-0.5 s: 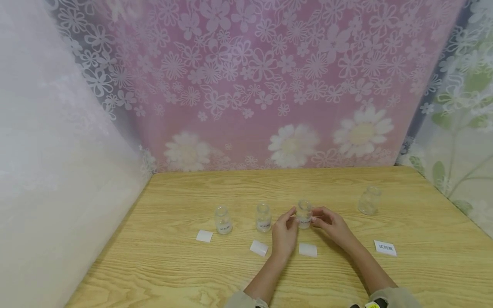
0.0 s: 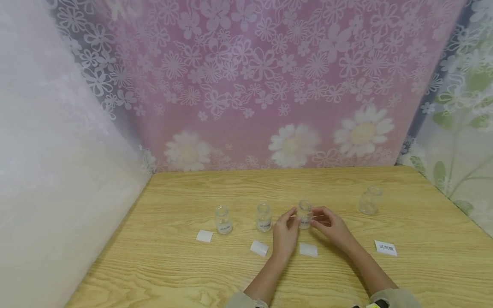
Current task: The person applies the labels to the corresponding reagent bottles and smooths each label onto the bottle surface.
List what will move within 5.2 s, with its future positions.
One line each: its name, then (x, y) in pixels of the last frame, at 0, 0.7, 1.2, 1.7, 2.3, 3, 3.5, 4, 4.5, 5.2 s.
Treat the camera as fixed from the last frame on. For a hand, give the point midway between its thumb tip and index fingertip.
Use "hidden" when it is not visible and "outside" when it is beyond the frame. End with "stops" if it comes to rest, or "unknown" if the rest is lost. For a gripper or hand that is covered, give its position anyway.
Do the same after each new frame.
left hand: (303, 211) (303, 212) (302, 213) (303, 213) (303, 213) (303, 213) (304, 213) (303, 212) (308, 203) (368, 196)
right hand: (314, 215) (315, 215) (316, 214) (316, 216) (315, 217) (311, 219) (313, 218) (315, 217) (337, 205) (392, 198)

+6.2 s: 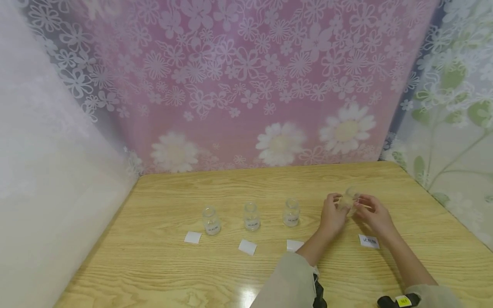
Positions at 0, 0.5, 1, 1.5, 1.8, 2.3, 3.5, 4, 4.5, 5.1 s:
small clear glass bottle: (348, 202) (344, 206) (339, 209) stops
white printed sticker label: (369, 241) (369, 241) (369, 241) (369, 241) (369, 241) (369, 242) (344, 242) (344, 242) (345, 242) (346, 238)
left hand: (351, 200) (345, 203) (340, 207) (339, 207) (340, 211) (363, 237) (343, 241) (344, 242) (344, 240) (347, 235)
right hand: (362, 199) (356, 202) (351, 205) (350, 206) (356, 207) (377, 238) (351, 240) (351, 242) (351, 241) (355, 230)

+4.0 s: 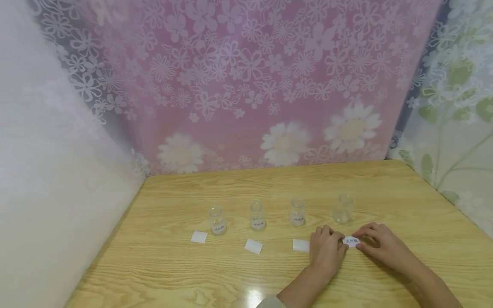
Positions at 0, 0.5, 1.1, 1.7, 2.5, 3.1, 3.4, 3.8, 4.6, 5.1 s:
white printed sticker label: (351, 241) (352, 241) (353, 237) (356, 234) (357, 235) (351, 230) (350, 233) (349, 232) (355, 233) (356, 232)
left hand: (351, 241) (351, 240) (354, 234) (352, 231) (352, 230) (352, 229) (354, 231) (355, 231) (352, 229) (346, 226)
right hand: (358, 241) (358, 240) (362, 229) (363, 227) (363, 226) (357, 231) (355, 233) (356, 232) (361, 229) (363, 229)

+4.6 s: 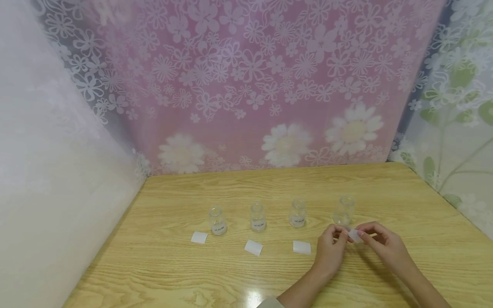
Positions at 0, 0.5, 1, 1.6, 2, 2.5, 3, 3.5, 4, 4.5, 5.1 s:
white printed sticker label: (356, 235) (357, 235) (356, 236) (360, 234) (364, 232) (368, 229) (373, 225) (371, 226) (369, 226) (364, 229) (359, 231)
white label backing paper: (351, 234) (349, 234) (347, 235) (351, 234) (355, 233) (353, 230) (358, 247) stops
left hand: (353, 232) (347, 229) (346, 225) (351, 224) (354, 227) (351, 226) (357, 241) (351, 243) (350, 241) (362, 231) (363, 229)
right hand: (362, 231) (364, 231) (363, 233) (367, 230) (373, 228) (380, 225) (385, 224) (384, 224) (381, 225) (376, 226) (364, 228)

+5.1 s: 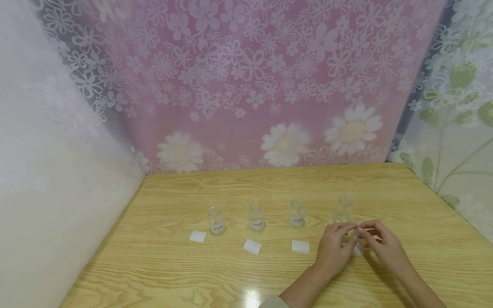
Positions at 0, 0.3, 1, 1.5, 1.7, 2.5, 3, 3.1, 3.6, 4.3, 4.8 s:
white printed sticker label: (357, 231) (357, 231) (356, 229) (354, 228) (355, 227) (349, 220) stops
left hand: (362, 229) (362, 229) (357, 228) (349, 226) (351, 226) (349, 219) (348, 219) (347, 218) (347, 218) (345, 217) (343, 211)
right hand: (363, 228) (362, 228) (366, 227) (365, 227) (365, 225) (359, 220) (357, 220) (357, 220) (357, 219) (357, 217) (357, 214)

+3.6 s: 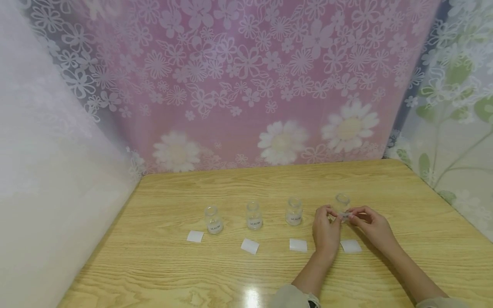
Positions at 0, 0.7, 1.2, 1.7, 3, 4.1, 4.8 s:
left hand: (344, 215) (342, 214) (341, 209) stops

